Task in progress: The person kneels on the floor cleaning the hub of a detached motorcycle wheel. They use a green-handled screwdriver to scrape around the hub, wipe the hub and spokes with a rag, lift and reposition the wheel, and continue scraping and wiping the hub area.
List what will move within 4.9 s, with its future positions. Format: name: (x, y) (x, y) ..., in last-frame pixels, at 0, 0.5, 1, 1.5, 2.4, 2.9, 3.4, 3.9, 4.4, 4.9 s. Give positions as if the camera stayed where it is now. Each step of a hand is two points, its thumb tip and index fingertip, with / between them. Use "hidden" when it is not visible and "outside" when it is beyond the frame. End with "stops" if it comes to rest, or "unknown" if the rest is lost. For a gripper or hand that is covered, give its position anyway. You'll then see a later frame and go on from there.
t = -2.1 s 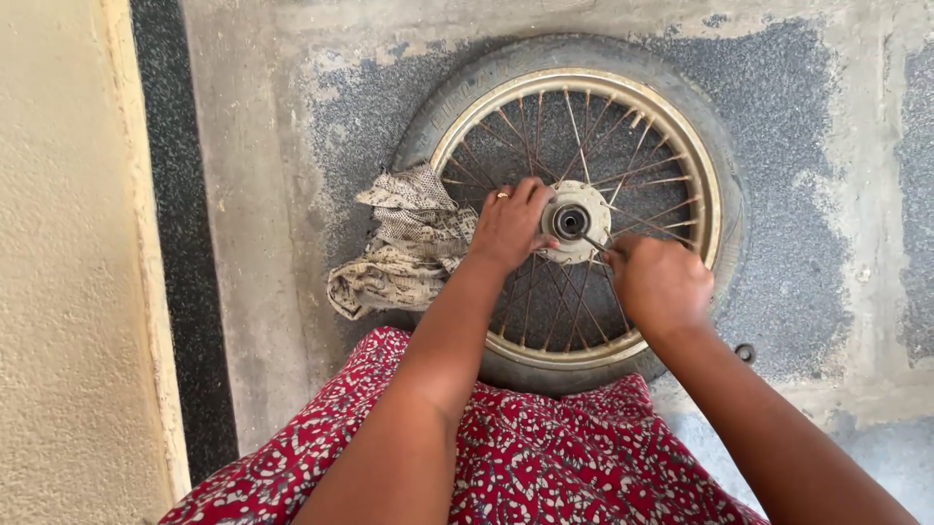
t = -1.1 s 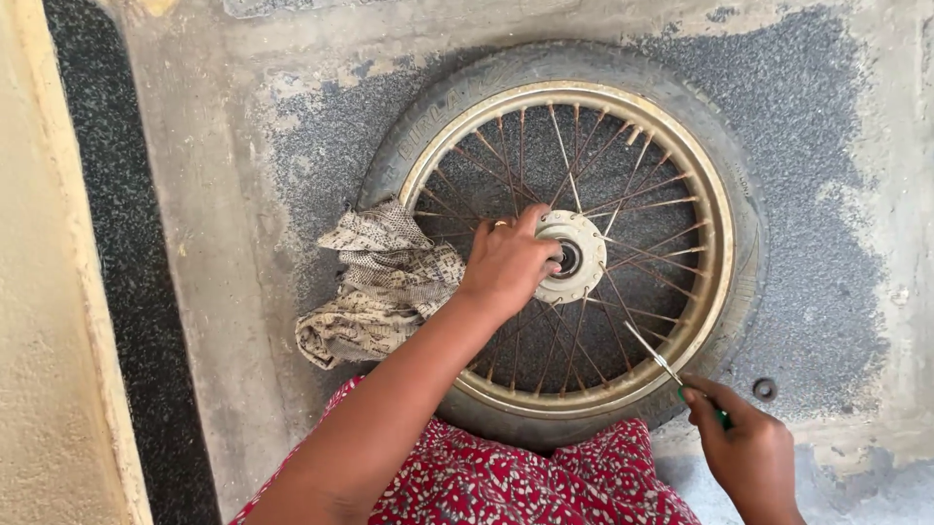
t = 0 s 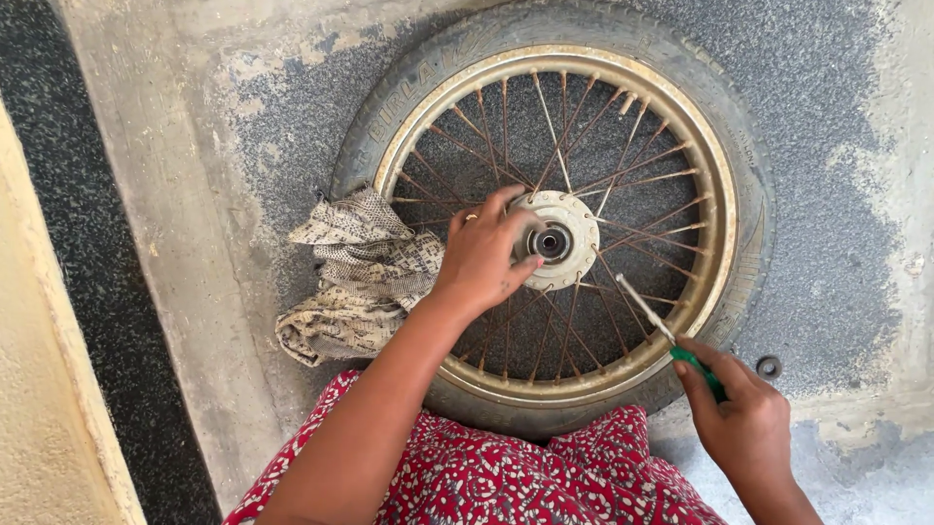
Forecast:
green-handled screwdriver: (676, 347) (640, 315) (612, 297) (616, 285) (608, 288) (602, 279) (596, 288) (581, 297) (569, 308) (572, 306)
right hand: (680, 366)/(684, 342) (648, 345)/(653, 303) (626, 328)/(622, 292) (640, 334)/(647, 296) (624, 323)/(646, 295) (618, 311)/(641, 291) (604, 323)/(625, 295) (587, 338)/(595, 311) (570, 356)/(580, 325) (576, 346)/(588, 321)

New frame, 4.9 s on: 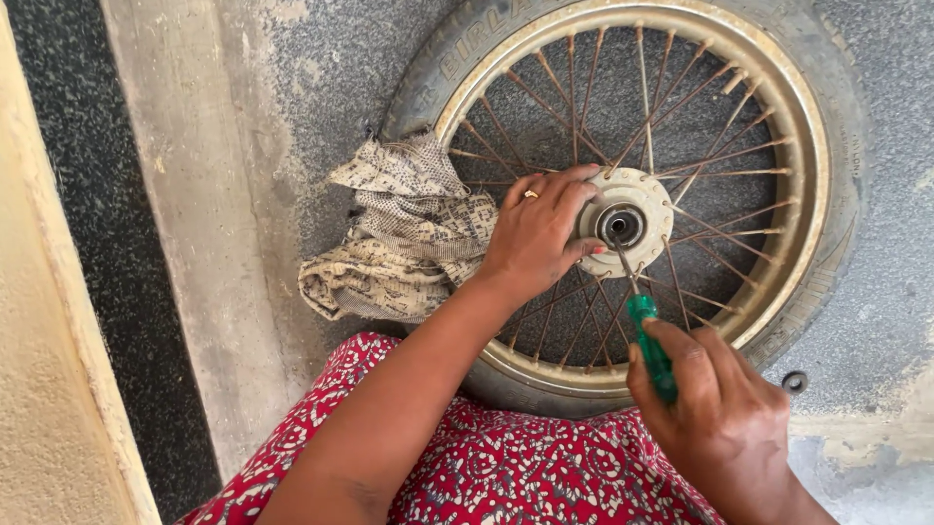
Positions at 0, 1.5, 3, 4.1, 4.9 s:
green-handled screwdriver: (641, 305) (635, 279) (638, 280) (643, 275) (677, 257)
left hand: (601, 249)/(592, 195) (602, 245)/(593, 185) (600, 234)/(593, 175) (589, 261)/(590, 174) (579, 247)/(595, 176)
right hand: (635, 347)/(660, 325) (641, 320)/(665, 300) (637, 313)/(652, 274) (654, 326)/(645, 275) (689, 275)/(695, 242)

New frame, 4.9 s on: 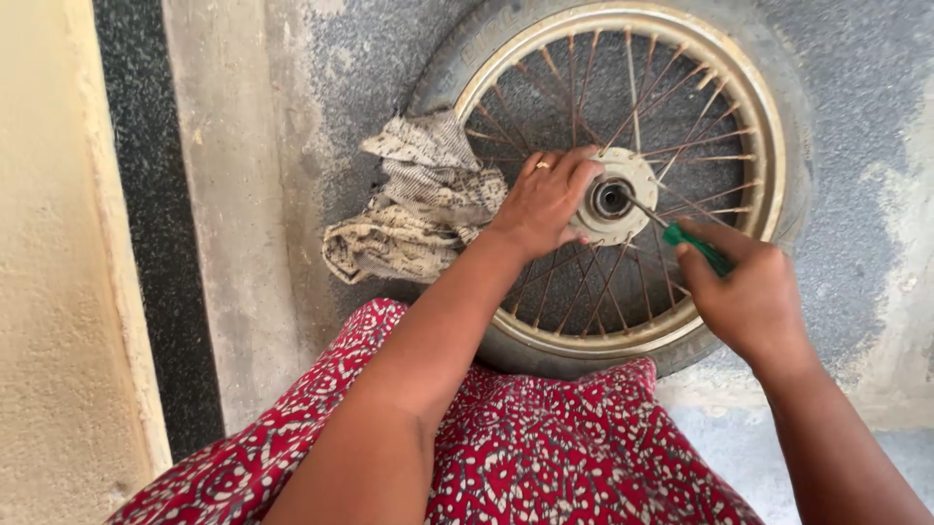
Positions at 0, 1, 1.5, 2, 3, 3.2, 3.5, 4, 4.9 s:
green-handled screwdriver: (671, 233) (671, 278) (674, 273) (818, 289) (811, 422) (815, 410) stops
dirty patterned rag: (416, 203) (416, 203) (416, 203) (416, 203) (416, 203) (416, 203) (416, 203) (416, 203) (493, 240)
left hand: (578, 238)/(596, 170) (574, 257)/(606, 199) (577, 256)/(582, 210) (580, 254)/(588, 201) (576, 211)/(586, 170) (585, 207)/(605, 182) (594, 239)/(623, 212) (543, 294)/(533, 228) (589, 299)/(594, 242)
right hand: (681, 255)/(685, 226) (678, 318)/(677, 277) (684, 312)/(685, 275) (801, 330)/(830, 290) (749, 424)/(776, 412) (737, 396)/(769, 371) (727, 389)/(742, 357) (729, 393)/(746, 361) (740, 389)/(755, 359)

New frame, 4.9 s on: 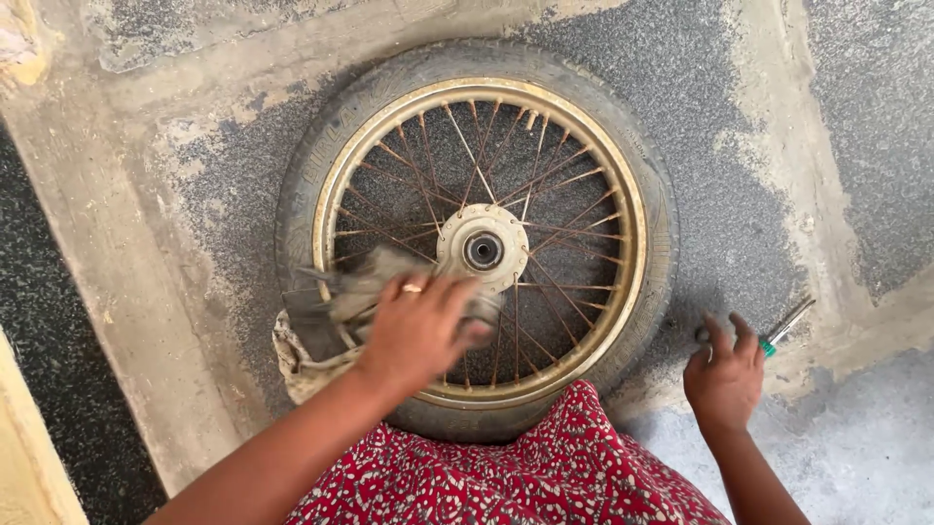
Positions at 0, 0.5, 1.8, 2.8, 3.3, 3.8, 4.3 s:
dirty patterned rag: (358, 318) (371, 322) (500, 256) (502, 279) (502, 290) (513, 289) (480, 290)
left hand: (487, 328)/(475, 278) (433, 229)/(535, 212) (445, 227)/(461, 225) (412, 257)/(403, 237) (393, 273)/(389, 254) (396, 277)/(395, 259) (394, 276)/(394, 261)
right hand: (701, 347)/(699, 315) (522, 361)/(490, 339) (516, 359)/(498, 297) (521, 291)/(509, 246) (504, 270)/(493, 254) (578, 256)/(557, 236) (530, 266)/(497, 257)

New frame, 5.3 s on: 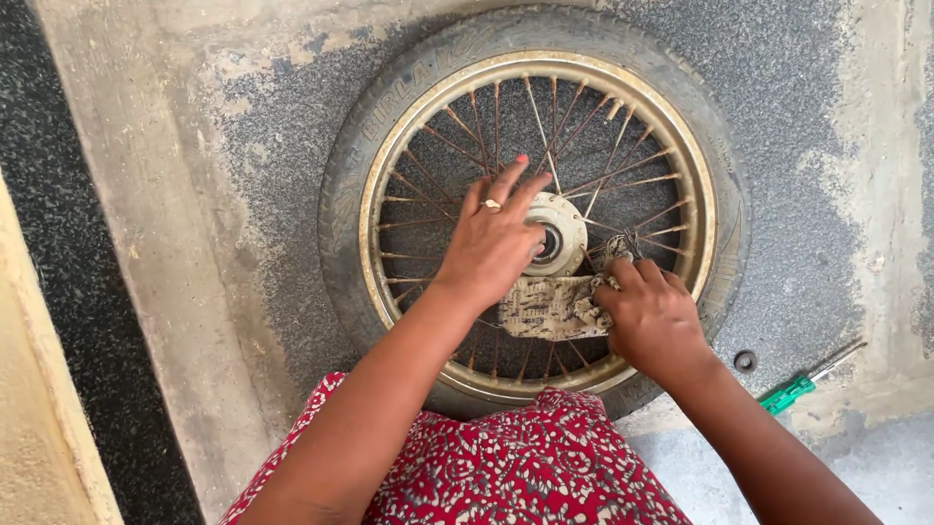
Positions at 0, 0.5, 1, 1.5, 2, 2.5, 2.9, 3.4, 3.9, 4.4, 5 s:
left hand: (526, 250)/(521, 256) (488, 196)/(483, 201) (532, 248)/(533, 254) (524, 246)/(529, 253) (526, 219)/(521, 212) (523, 252)/(512, 241) (527, 252)/(523, 258) (523, 242)/(532, 235) (433, 197)/(429, 193) (423, 206)/(411, 194) (421, 214)/(414, 205)
right hand: (625, 317)/(609, 304) (627, 311)/(609, 301) (623, 312)/(609, 304) (623, 310)/(609, 305) (623, 313)/(610, 305) (585, 289)/(576, 257) (628, 323)/(624, 310) (638, 322)/(629, 305) (619, 319)/(613, 289) (550, 255)/(555, 248) (542, 251)/(558, 250)

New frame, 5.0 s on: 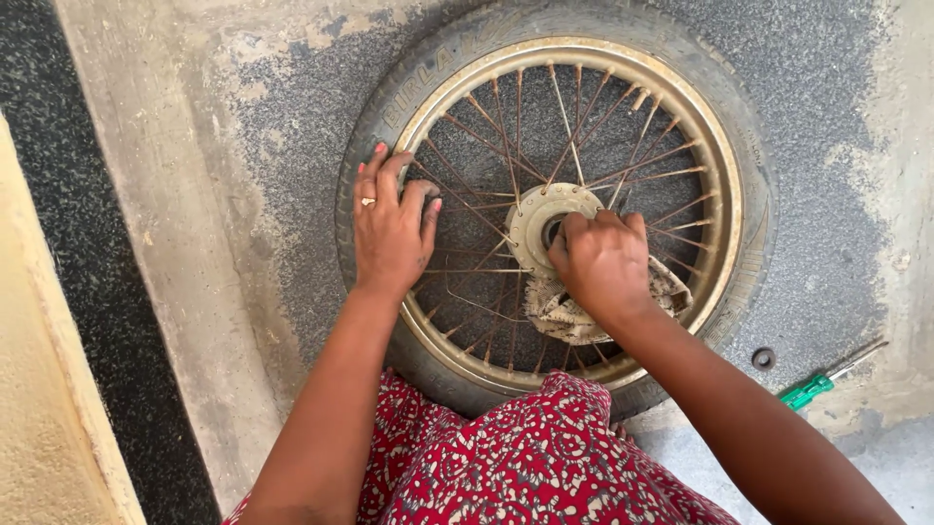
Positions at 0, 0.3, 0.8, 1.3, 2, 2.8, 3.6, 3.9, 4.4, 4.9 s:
green-handled screwdriver: (826, 379) (826, 379) (826, 379) (826, 379) (826, 379) (826, 379) (671, 298) (650, 274) (649, 233) (624, 258)
dirty patterned rag: (578, 309) (579, 305) (592, 301) (607, 289) (549, 302) (610, 357) (540, 336) (538, 332) stops
left hand: (435, 202)/(429, 193) (435, 203)/(428, 193) (433, 205)/(425, 195) (433, 206)/(426, 197) (431, 207)/(425, 197) (581, 367)/(586, 335) (473, 299)/(481, 269) (474, 296)/(481, 268) (477, 292)/(484, 266) (482, 292)/(486, 268)
right hand: (559, 242)/(575, 241) (589, 235)/(594, 237) (618, 238)/(616, 238) (687, 233)/(677, 217) (566, 250)/(568, 234) (740, 370)/(760, 363) (693, 325)/(682, 284) (654, 293)/(633, 257) (648, 251)/(637, 235) (623, 282)/(625, 264)

